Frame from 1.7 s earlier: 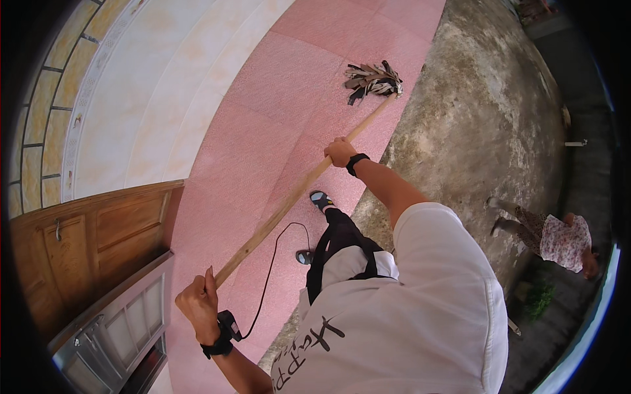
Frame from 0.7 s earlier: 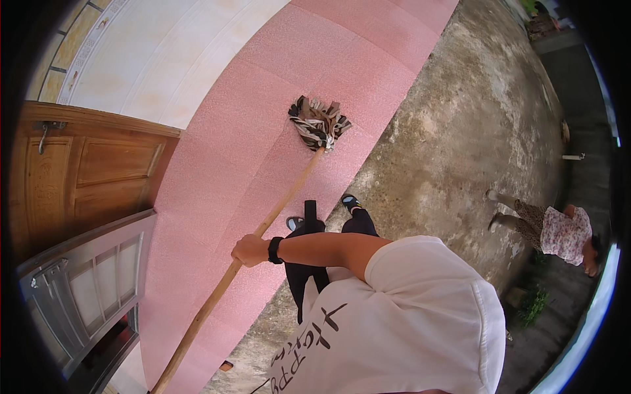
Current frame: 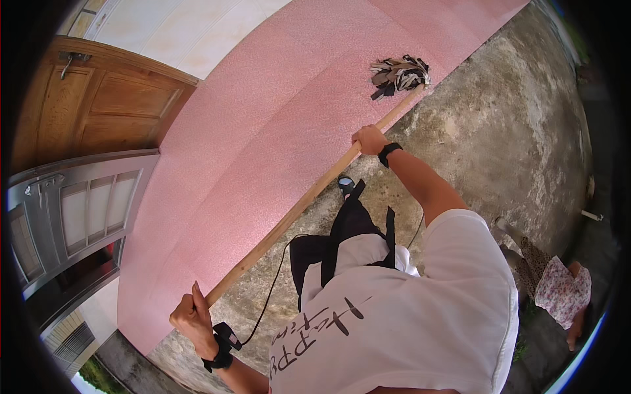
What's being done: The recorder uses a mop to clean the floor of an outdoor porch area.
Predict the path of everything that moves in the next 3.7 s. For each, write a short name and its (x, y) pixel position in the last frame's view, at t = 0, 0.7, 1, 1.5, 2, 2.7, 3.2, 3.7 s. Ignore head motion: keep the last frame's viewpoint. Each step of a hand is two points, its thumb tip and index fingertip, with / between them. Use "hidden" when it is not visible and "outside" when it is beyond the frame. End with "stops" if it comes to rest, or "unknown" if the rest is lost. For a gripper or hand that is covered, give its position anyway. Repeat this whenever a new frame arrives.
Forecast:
wooden-handled rag mop: (345, 161) (260, 284) (271, 284) (319, 254) (341, 245) (263, 308) (263, 304) (223, 269)
left hand: (190, 284)/(196, 306) outside unknown
right hand: (360, 145)/(356, 142) (261, 308)/(261, 307) (262, 319)/(258, 318) (329, 229)/(321, 227) (358, 206)/(355, 204) (267, 333)/(266, 333) (274, 328)/(273, 327) (233, 238)/(231, 238)

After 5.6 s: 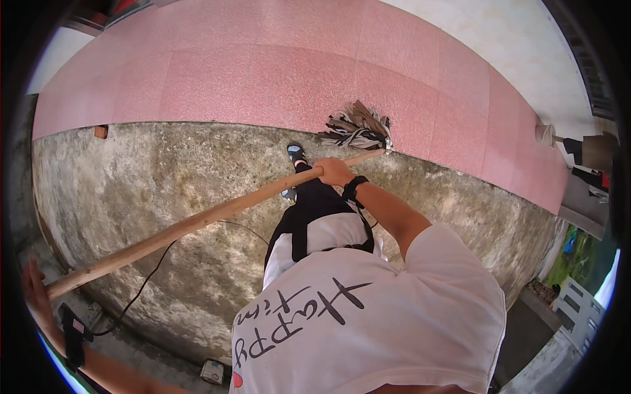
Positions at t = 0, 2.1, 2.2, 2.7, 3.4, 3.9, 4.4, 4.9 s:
wooden-handled rag mop: (308, 175) (187, 110) (201, 101) (163, 34) outside outside outside outside
right hand: (320, 171)/(317, 168) (254, 119)/(252, 116) (273, 114)/(272, 111) (213, 63)/(212, 63) outside outside outside outside

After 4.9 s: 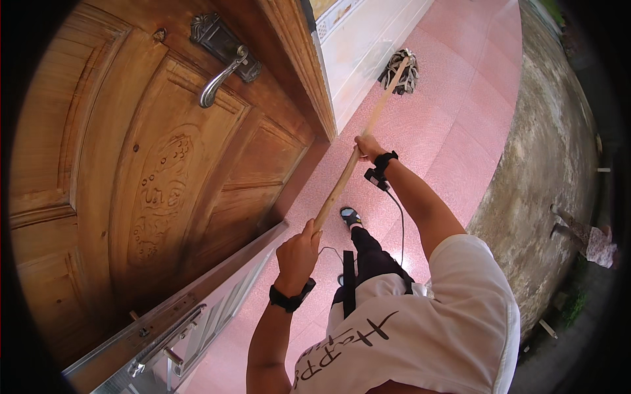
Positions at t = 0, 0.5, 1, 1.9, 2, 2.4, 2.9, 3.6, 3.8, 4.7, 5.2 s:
wooden-handled rag mop: (352, 163) (313, 269) (292, 339) (290, 322) (288, 325) (232, 210) (370, 169) (435, 213) (397, 203) outside outside
steel screen door: (187, 364) (187, 364) (187, 364) (187, 364) (187, 364) (187, 364) (187, 364) (187, 364) (187, 364) (187, 364) (190, 382)
left hand: (317, 232)/(309, 221) outside/(261, 389) outside outside outside unknown
right hand: (355, 135)/(355, 142) (316, 224)/(318, 226) (287, 340)/(289, 340) (288, 281)/(289, 283) (287, 280)/(288, 282) (249, 211)/(247, 214) (341, 185)/(342, 184) (408, 201)/(409, 208) (363, 201)/(367, 209) (214, 296)/(191, 258) (201, 329)/(174, 301)

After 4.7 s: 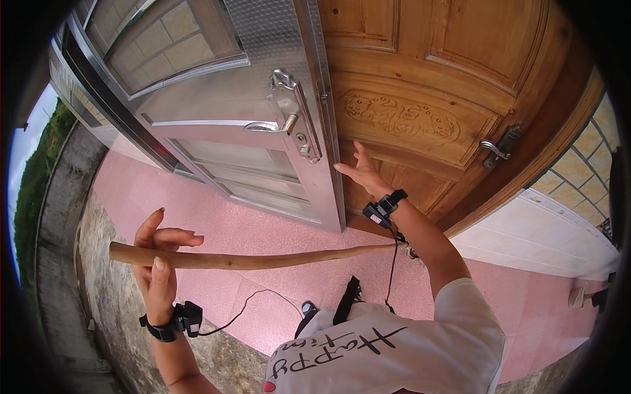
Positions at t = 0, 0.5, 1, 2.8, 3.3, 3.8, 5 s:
wooden-handled rag mop: (315, 256) (305, 300) (326, 314) (372, 207) (356, 246) (393, 194) (350, 210)
steel screen door: (207, 120) (215, 155) (222, 183) (234, 144) (234, 144) (203, 127) (127, 243)
left hand: (163, 259)/(160, 208) (176, 349)/(167, 310) (202, 388)/(189, 355) unknown
right hand: (337, 166)/(355, 143) (297, 155)/(323, 127) (276, 200)/(293, 163) (338, 224)/(340, 225) (374, 231)/(373, 232) (400, 200)/(398, 199) (354, 217)/(353, 217)

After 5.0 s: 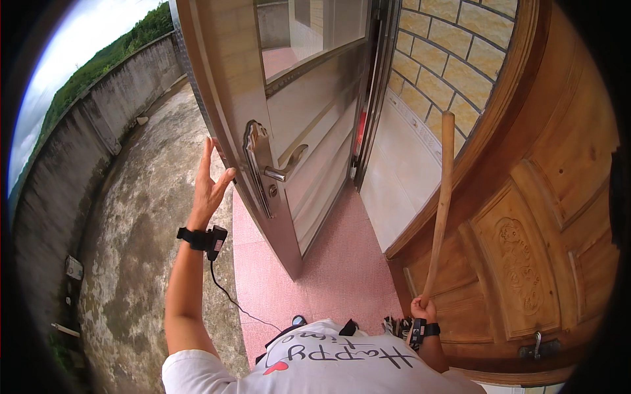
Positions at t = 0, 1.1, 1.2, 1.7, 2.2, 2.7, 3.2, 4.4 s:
wooden-handled rag mop: (429, 286) (385, 233) (373, 230) (342, 193) (327, 162) (345, 147) (339, 119) (338, 119)
steel screen door: (311, 128) (277, 83) (274, 85) (275, 74) (294, 63) (303, 63) (332, 59) (376, 67)
left hand: (235, 166)/(212, 138) (217, 137)/(213, 113) (208, 135)/(205, 113) (204, 105)/(204, 88) (226, 70)/(225, 68) (255, 55)/(254, 54) (294, 44)/(294, 43) (327, 47)/(329, 44)
right hand: (425, 292)/(425, 291) (383, 244)/(380, 244) (377, 239)/(374, 237) (337, 204)/(342, 208) (319, 169)/(322, 172) (336, 156)/(338, 157) (327, 129)/(327, 130) (326, 124)/(329, 127)

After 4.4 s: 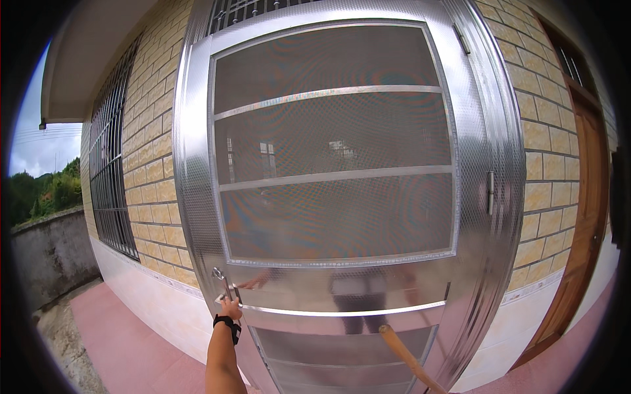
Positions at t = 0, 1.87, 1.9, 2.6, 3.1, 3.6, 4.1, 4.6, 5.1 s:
wooden-handled rag mop: (432, 384) outside outside outside (519, 379) outside outside hidden hidden
steel screen door: (340, 291) (404, 307) stops
right hand: outside outside outside outside (506, 387)/(505, 388) outside outside (538, 392)/(538, 393) unknown

